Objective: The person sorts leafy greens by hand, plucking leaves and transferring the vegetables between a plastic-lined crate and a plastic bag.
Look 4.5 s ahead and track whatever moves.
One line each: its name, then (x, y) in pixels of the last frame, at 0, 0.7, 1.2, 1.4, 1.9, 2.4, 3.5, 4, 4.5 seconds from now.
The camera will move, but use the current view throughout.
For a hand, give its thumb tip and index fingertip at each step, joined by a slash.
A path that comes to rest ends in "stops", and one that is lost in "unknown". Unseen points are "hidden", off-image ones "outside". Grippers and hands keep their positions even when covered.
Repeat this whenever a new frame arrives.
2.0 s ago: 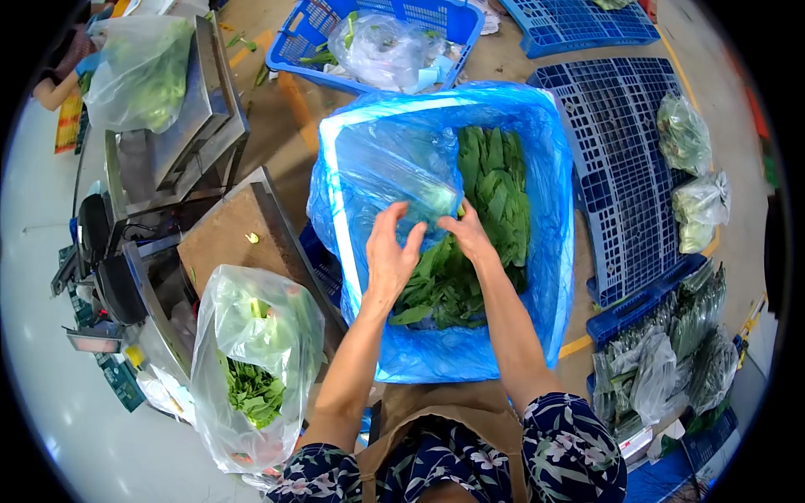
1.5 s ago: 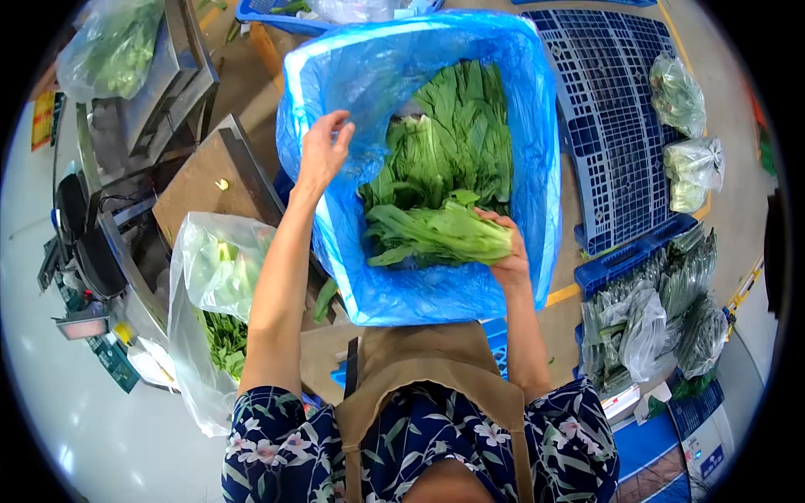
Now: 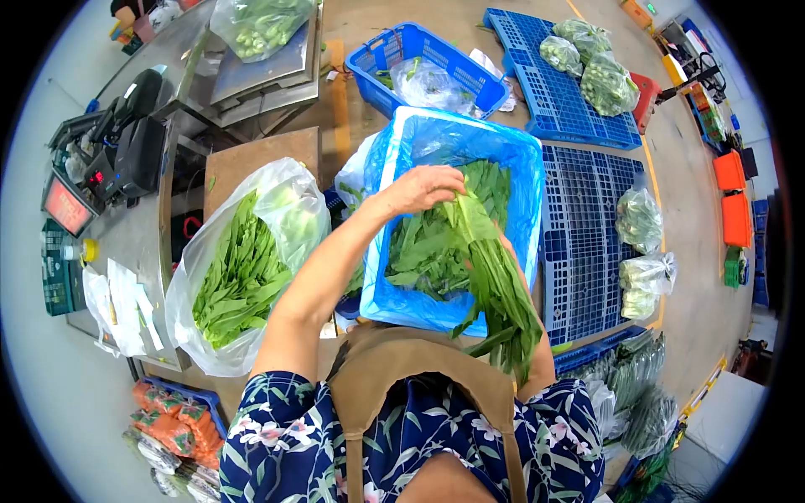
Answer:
long-leaf lettuce bunch: (493, 270) (508, 277) (471, 281) (474, 287) (497, 279) (497, 258) (518, 165) (452, 199) (478, 192)
left hand: (449, 200)/(465, 188) (458, 187)/(460, 182) (458, 198)/(471, 185) (455, 216)/(463, 208) (434, 185)/(438, 185) (465, 212)/(463, 211) (444, 272)/(436, 224) (443, 185)/(459, 165) (448, 239)/(432, 230)
right hand: (501, 246)/(488, 227) (517, 246)/(488, 231) (487, 239)/(460, 235) (490, 243)/(462, 239) (513, 253)/(476, 252) (523, 214)/(489, 208) (551, 134)/(568, 114) (471, 155)/(474, 122) (518, 136)/(496, 125)

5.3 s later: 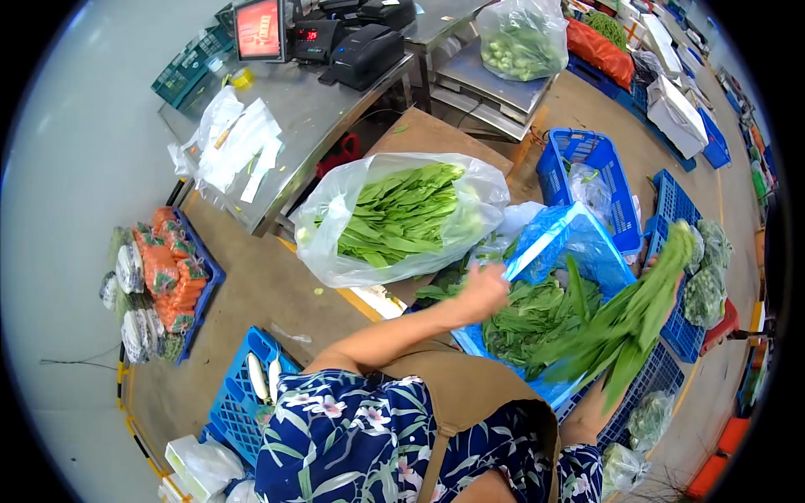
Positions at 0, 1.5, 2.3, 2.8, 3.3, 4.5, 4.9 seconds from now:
long-leaf lettuce bunch: (635, 314) (402, 214) (410, 205) hidden hidden hidden hidden
long-leaf lettuce bunch: hidden hidden hidden (526, 309) (526, 309) (574, 292) (558, 303)
left hand: (499, 301)/(500, 286) (407, 221)/(386, 184) (405, 226)/(387, 187) (505, 301)/(512, 283) (538, 341)/(535, 341) (611, 274)/(603, 261) (618, 245)/(607, 257)
right hand: (677, 284)/(663, 264) (397, 181)/(389, 175) (560, 262)/(564, 256) (545, 348)/(548, 357) (548, 360)/(541, 360) (604, 286)/(614, 277) (611, 288)/(611, 273)

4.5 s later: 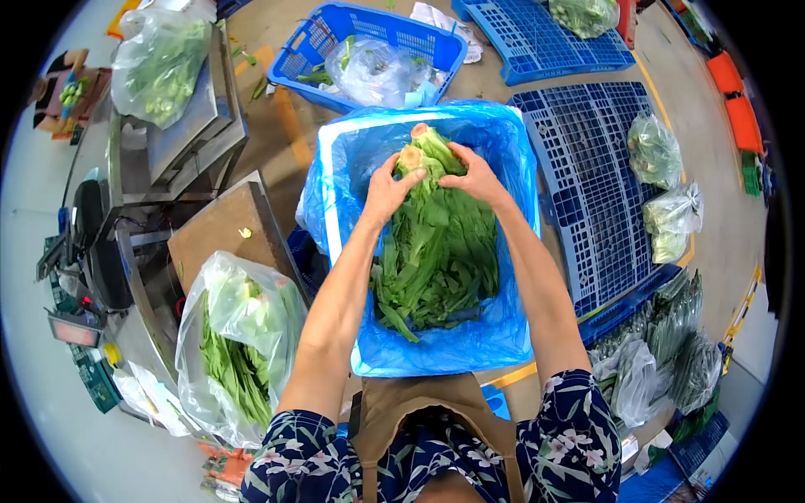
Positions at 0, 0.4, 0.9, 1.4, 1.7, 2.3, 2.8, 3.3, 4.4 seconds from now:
long-leaf lettuce bunch: (430, 201) (417, 251) (451, 280) (443, 278) (396, 282) (313, 278) (330, 251) (372, 226) (413, 187)
left hand: (425, 171)/(407, 156) (374, 154)/(391, 168) (281, 268)/(305, 256) (254, 372)/(256, 357) (227, 434)/(226, 424) (272, 460)/(273, 449) (302, 479)/(273, 458) (316, 431)/(311, 408) (429, 441)/(423, 426)
right hand: (440, 182)/(445, 148) (417, 240)/(415, 185) (429, 294)/(379, 280) (355, 341)/(302, 323) (316, 350)/(276, 324) (287, 299)/(255, 274) (353, 249)/(319, 209) (393, 251)/(410, 172) (473, 201)/(498, 156)

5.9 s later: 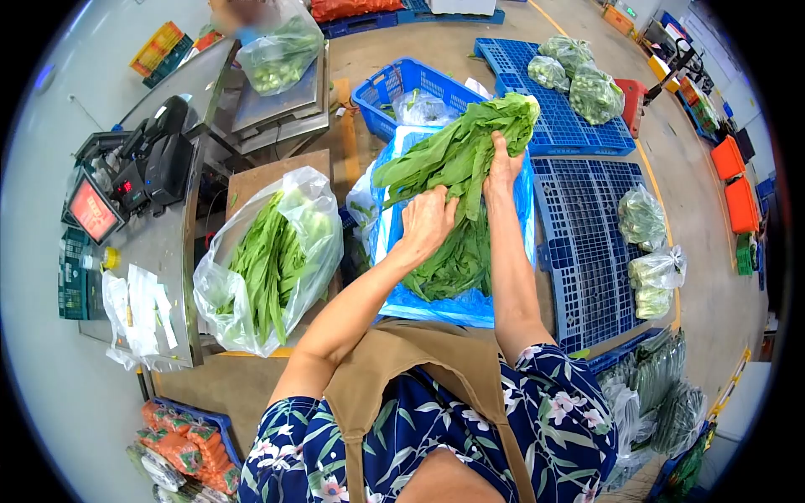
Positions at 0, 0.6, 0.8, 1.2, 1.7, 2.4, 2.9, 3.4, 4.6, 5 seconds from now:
long-leaf lettuce bunch: (459, 153) (468, 160) (467, 160) (458, 159) (466, 166) (471, 161) (512, 160) (480, 148) (414, 179) (306, 255)
clear plastic bag of greens: (269, 260) (269, 260) (269, 260) (269, 260) (269, 260) (269, 260) (269, 260) (269, 260) (275, 262) (276, 275)
left hand: (457, 200)/(444, 202) (441, 209)/(425, 207) (440, 205)/(428, 196) (447, 203)/(439, 208) (474, 286)/(473, 276) (455, 210)/(454, 211) (431, 255)/(422, 253) (463, 228)/(462, 224) (220, 319)/(194, 309) (224, 320)/(226, 314)
right hand: (494, 134)/(513, 125) (508, 136)/(523, 128) (505, 136)/(521, 128) (490, 136)/(503, 127) (505, 138)/(505, 139) (506, 141)/(509, 142) (514, 182)/(507, 181) (509, 204)/(500, 199) (372, 216)/(362, 207) (254, 255)/(253, 250)

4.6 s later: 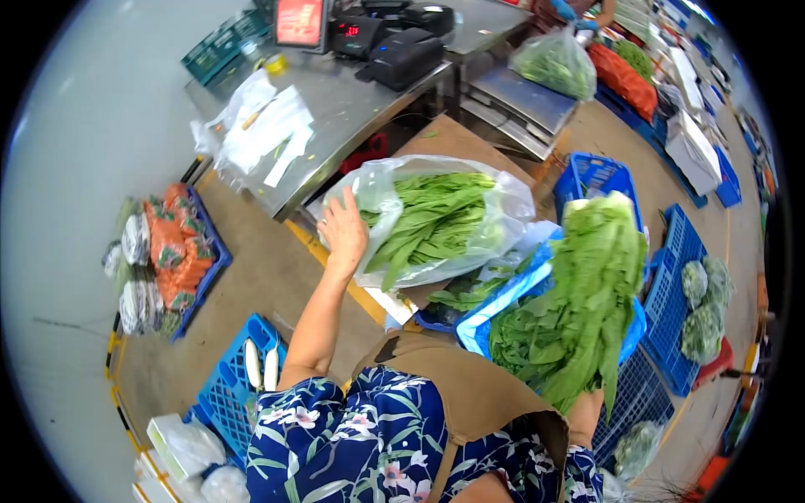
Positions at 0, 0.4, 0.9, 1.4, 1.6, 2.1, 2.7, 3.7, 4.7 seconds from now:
long-leaf lettuce bunch: (591, 289) (477, 254) (417, 210) (402, 210) (402, 210) hidden hidden hidden hidden
long-leaf lettuce bunch: hidden hidden hidden hidden hidden hidden (531, 337) (591, 332) (551, 306)
clear plastic bag of greens: (428, 220) (411, 226) (403, 205) (422, 209) stops
left hand: (359, 223)/(346, 193) (359, 226)/(364, 222) (297, 208)/(302, 206) (314, 181)/(319, 176) (430, 207)/(435, 199) (516, 328)/(520, 310) (517, 328)/(519, 326) (577, 310)/(564, 333) (577, 240)/(579, 255)
right hand: (567, 297)/(554, 274) (463, 224)/(450, 209) (373, 189)/(363, 175) (441, 210)/(445, 197) (537, 308)/(544, 302) (538, 317)/(552, 307) (522, 375)/(529, 367) (580, 341)/(594, 327) (583, 268)/(574, 263)

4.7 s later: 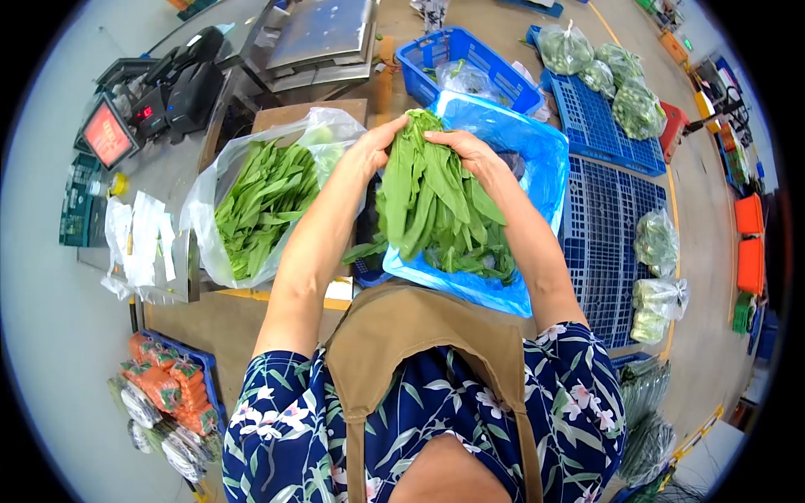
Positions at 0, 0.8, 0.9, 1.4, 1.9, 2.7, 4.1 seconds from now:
long-leaf lettuce bunch: (428, 189) (435, 121) (453, 111) (355, 200) (277, 178) (292, 181) (292, 181)
long-leaf lettuce bunch: hidden hidden hidden hidden (471, 206) (471, 206) (498, 197)
clear plastic bag of greens: (267, 199) (267, 199) (267, 199) (267, 199) (274, 199) (284, 196) (284, 196)
left hand: (406, 115)/(423, 126) (443, 192)/(438, 210) (470, 236)/(462, 233) (278, 147)/(291, 161) (358, 120)/(360, 121) (377, 190)/(386, 197) (542, 219)/(527, 165)
right hand: (425, 133)/(419, 136) (467, 99)/(469, 100) (495, 98)/(492, 99) (347, 162)/(331, 172) (310, 171)/(329, 172) (481, 185)/(492, 175) (497, 215)/(521, 185)

